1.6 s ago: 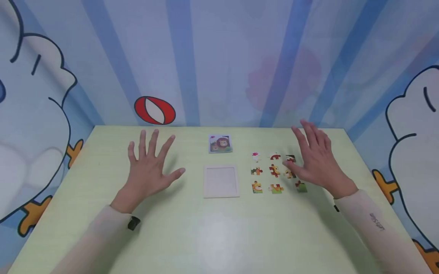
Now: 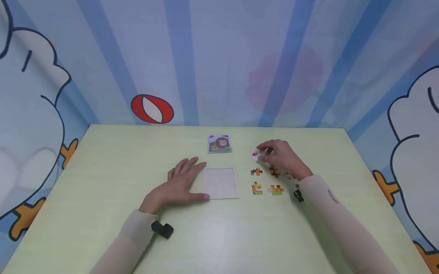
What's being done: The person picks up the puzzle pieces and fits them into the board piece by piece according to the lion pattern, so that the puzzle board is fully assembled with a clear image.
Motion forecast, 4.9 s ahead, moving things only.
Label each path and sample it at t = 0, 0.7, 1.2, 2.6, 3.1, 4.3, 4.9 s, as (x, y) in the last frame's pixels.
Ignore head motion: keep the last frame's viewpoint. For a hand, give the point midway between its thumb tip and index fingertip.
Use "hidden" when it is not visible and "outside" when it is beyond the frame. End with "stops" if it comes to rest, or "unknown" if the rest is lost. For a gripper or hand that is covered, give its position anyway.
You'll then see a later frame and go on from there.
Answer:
white puzzle piece with pink mark: (255, 156) (256, 156) (256, 156) (250, 154) (243, 158) (231, 162) (225, 165)
right hand: (254, 152) (253, 154) (252, 156) (248, 150) (241, 154) (230, 157) (224, 159)

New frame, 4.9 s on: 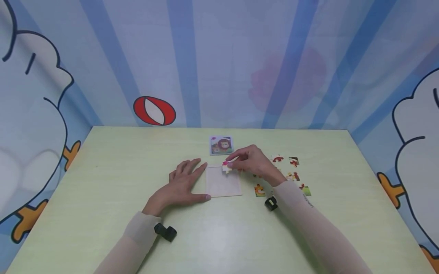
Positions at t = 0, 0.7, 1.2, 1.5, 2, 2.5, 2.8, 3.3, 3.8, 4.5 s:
white puzzle piece with pink mark: (227, 167) (221, 169) (218, 172) (217, 172) (214, 172) stops
right hand: (226, 161) (221, 163) (218, 166) (217, 166) (215, 166) (214, 166) (213, 166) (214, 166) (215, 162) (247, 151)

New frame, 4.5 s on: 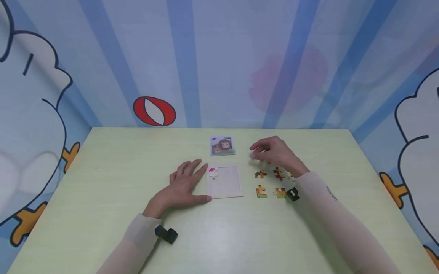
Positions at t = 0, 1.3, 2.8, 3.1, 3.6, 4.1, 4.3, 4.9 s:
white puzzle piece with red-brown mane: hidden (279, 158) (268, 154) (261, 153) (250, 154) (241, 158) (238, 160) (231, 166)
right hand: (248, 151) (275, 154) (266, 150) (259, 149) (249, 150) (241, 153) (238, 155) (230, 160)

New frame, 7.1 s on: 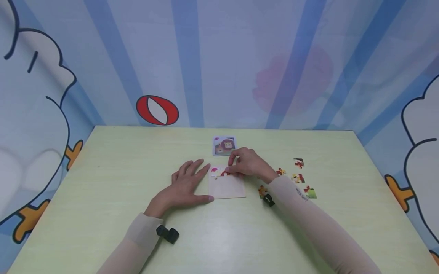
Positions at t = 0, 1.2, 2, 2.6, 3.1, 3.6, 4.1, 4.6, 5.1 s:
puzzle piece with dark corner and red patch: (299, 162) (299, 162) (299, 162) (299, 162) (299, 162) (299, 162) (300, 161) (298, 158) (288, 153)
right hand: (227, 166) (260, 157) (283, 156) (291, 158) (293, 159) (292, 160) (294, 159) (292, 154) (282, 150)

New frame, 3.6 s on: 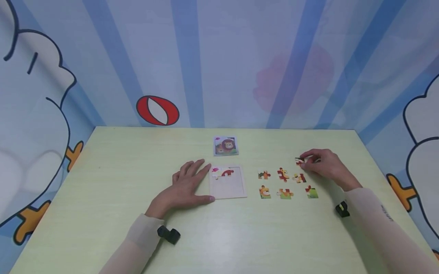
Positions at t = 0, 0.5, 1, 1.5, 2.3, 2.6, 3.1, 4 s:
puzzle piece with dark corner and red patch: (300, 161) (302, 161) (299, 158) (289, 153) (272, 154) (265, 155) (260, 158) (245, 163)
right hand: (293, 160) (295, 158) (293, 154) (283, 150) (267, 150) (262, 151) (256, 153) (243, 158)

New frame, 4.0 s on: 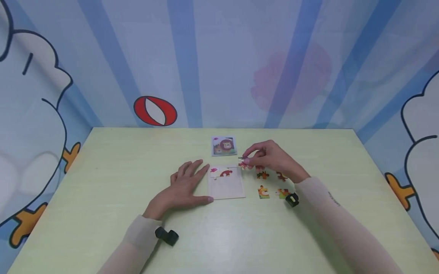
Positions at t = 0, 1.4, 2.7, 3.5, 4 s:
puzzle piece with dark corner and red patch: (244, 163) (234, 172) stops
right hand: (241, 158) (232, 166) (237, 164) (259, 165) (259, 171)

